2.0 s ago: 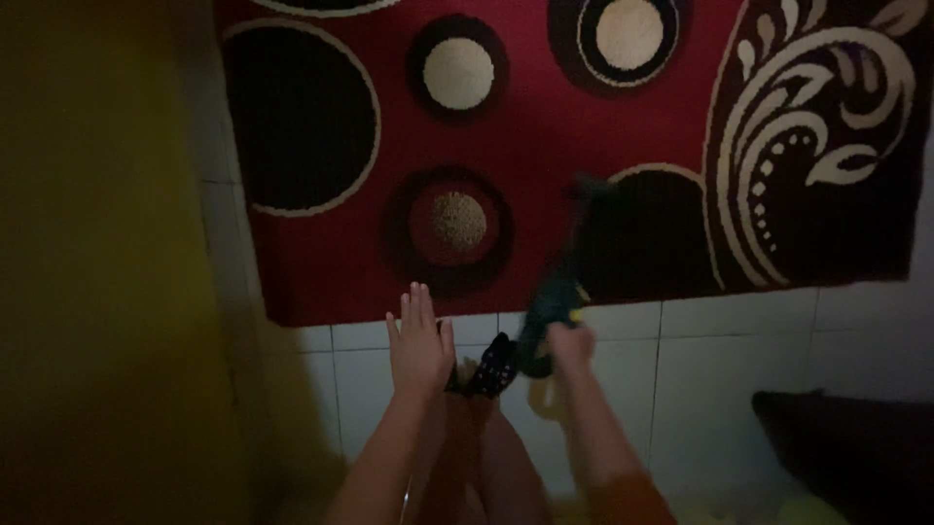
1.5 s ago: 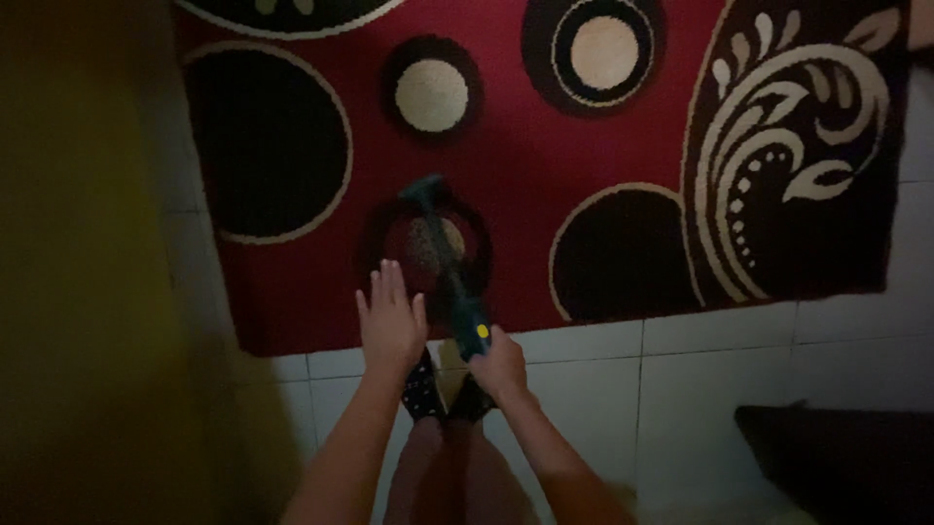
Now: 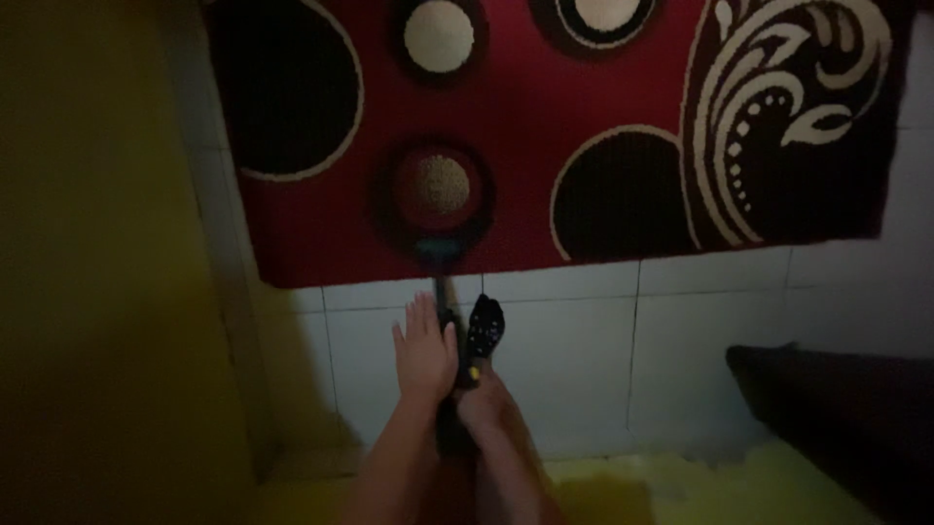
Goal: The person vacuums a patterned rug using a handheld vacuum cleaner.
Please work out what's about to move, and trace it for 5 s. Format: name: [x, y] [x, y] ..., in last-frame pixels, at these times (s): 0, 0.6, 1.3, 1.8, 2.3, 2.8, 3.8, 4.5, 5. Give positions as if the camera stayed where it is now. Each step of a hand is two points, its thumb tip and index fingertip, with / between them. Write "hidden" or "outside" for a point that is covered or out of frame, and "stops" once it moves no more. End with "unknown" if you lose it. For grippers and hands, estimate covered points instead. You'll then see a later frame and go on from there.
dark green handheld vacuum cleaner: [452, 338] [507, 358] [602, 291] [673, 243] [569, 226] [604, 181] [611, 255] [605, 306] [629, 337]
left hand: [448, 326]/[425, 296] [478, 316]/[448, 287] [580, 287]/[556, 254] [591, 245]/[562, 215] [592, 194]/[563, 165] [600, 169]/[570, 141] [629, 218]/[598, 192] [627, 282]/[595, 257] [633, 294]/[599, 270]
right hand: [461, 374]/[475, 359] [514, 385]/[524, 372] [612, 333]/[607, 332] [681, 283]/[670, 283] [580, 250]/[581, 247] [615, 222]/[619, 215] [642, 284]/[640, 278] [635, 335]/[633, 325] [650, 373]/[646, 369]

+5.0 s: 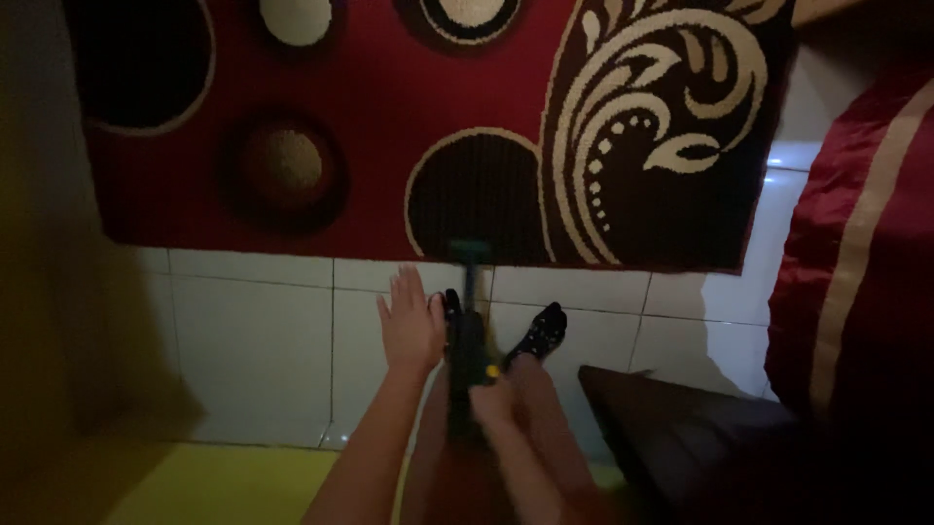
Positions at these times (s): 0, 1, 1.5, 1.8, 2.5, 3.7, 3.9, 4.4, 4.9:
dark green handheld vacuum cleaner: [467, 343] [576, 327] [517, 253] [625, 244] [698, 197] [642, 310] [680, 322] [704, 346] [653, 347]
left hand: [435, 296]/[409, 268] [532, 287]/[512, 253] [569, 255]/[547, 220] [584, 235]/[561, 200] [589, 184]/[567, 149] [638, 286]/[627, 246] [638, 303]/[627, 262] [669, 324]/[657, 284] [618, 318]/[604, 280]
right hand: [477, 381]/[478, 377] [589, 369]/[601, 359] [548, 289]/[542, 282] [633, 284]/[635, 278] [679, 237]/[680, 234] [645, 363]/[649, 355] [678, 370]/[684, 362] [709, 394]/[714, 383] [666, 397]/[665, 395]

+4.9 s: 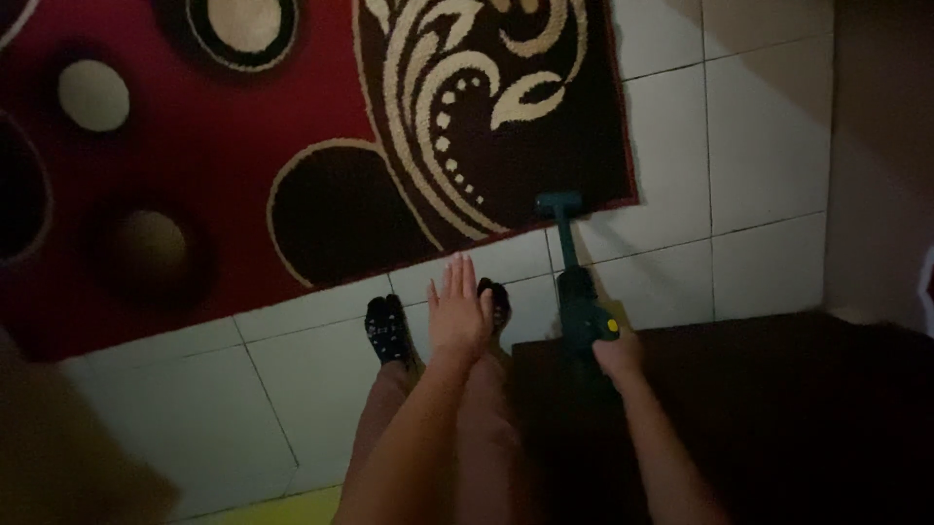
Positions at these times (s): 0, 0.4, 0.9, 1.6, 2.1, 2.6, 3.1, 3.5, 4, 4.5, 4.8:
dark green handheld vacuum cleaner: [579, 299] [472, 337] [422, 365] [357, 372] [336, 373] [314, 367] [293, 374] [187, 403] [175, 397] [135, 413] [25, 450]
left hand: [487, 292]/[465, 257] [423, 322]/[397, 291] [373, 328]/[348, 298] [294, 357]/[268, 330] [199, 382]/[179, 359] [159, 391]/[139, 368] [167, 388]/[144, 367] [88, 399]/[74, 375] [20, 416]/[9, 393] outside outside
right hand: [602, 346]/[605, 343] [505, 369]/[506, 365] [438, 388]/[441, 386] [362, 390]/[380, 381] [339, 404]/[354, 406] [316, 396]/[333, 396] [304, 402]/[316, 400] [173, 425]/[196, 434] [169, 427]/[201, 419] [129, 442]/[161, 440] [16, 476]/[61, 467]

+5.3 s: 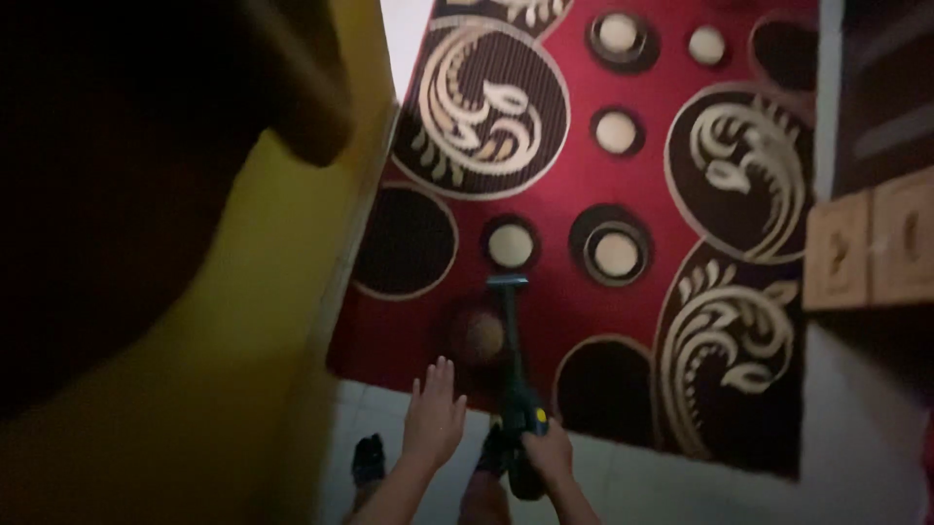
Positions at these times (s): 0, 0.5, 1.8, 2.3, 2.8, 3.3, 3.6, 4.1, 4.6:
dark green handheld vacuum cleaner: [520, 397] [612, 364] [712, 25] outside outside outside outside outside outside
left hand: [461, 397]/[445, 364] [585, 340]/[579, 316] outside outside outside outside outside outside outside
right hand: [526, 433]/[534, 425] [613, 403]/[614, 397] [721, 61]/[720, 58] outside outside outside outside outside outside

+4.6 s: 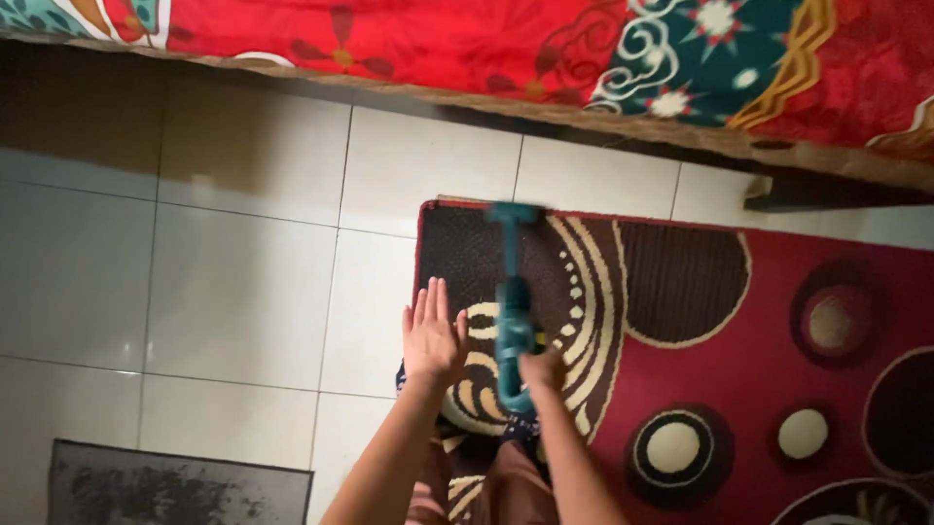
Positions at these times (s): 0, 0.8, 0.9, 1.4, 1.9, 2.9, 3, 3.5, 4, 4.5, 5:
dark green handheld vacuum cleaner: [514, 311] [519, 317] [476, 312] [531, 318] [519, 315] [448, 313] [446, 313] [467, 307] [616, 323] [633, 329] [604, 323]
left hand: [462, 313]/[437, 281] [467, 313]/[444, 281] [468, 313]/[445, 280] [463, 317]/[441, 276] [469, 313]/[446, 272] [470, 319]/[447, 279] [463, 318]/[439, 279] [468, 310]/[444, 270] [553, 323]/[530, 284] [595, 323]/[579, 282] [634, 338]/[611, 297]
right hand: [525, 360]/[538, 354] [526, 362]/[540, 354] [491, 353]/[505, 344] [509, 342]/[520, 346] [515, 355]/[533, 349] [451, 348]/[468, 341] [446, 347]/[464, 340] [489, 345]/[504, 343] [607, 358]/[616, 357] [643, 370]/[648, 363] [613, 355]/[615, 355]

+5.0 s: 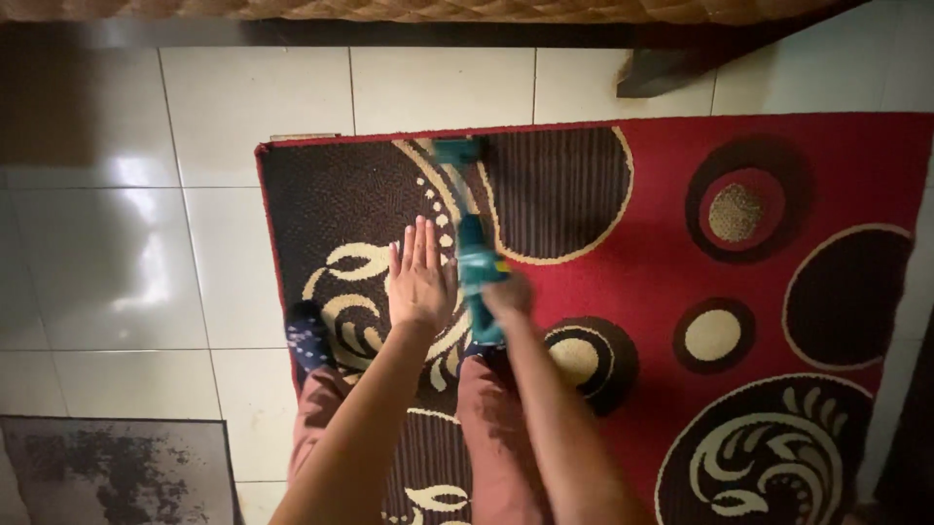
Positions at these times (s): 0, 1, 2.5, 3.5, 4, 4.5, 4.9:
dark green handheld vacuum cleaner: [476, 249] [532, 237] [606, 246] [695, 225] [768, 238] stops
left hand: [450, 261]/[427, 221] [487, 247]/[464, 209] [663, 243]/[636, 204] [692, 255]/[662, 219] [725, 260]/[696, 224] [805, 244]/[776, 206] [870, 244]/[839, 207]
right hand: [484, 281]/[493, 281] [531, 275]/[547, 275] [618, 260]/[623, 276] [700, 260]/[698, 261] [761, 276]/[768, 274] [787, 261]/[785, 258] [799, 265]/[794, 260]

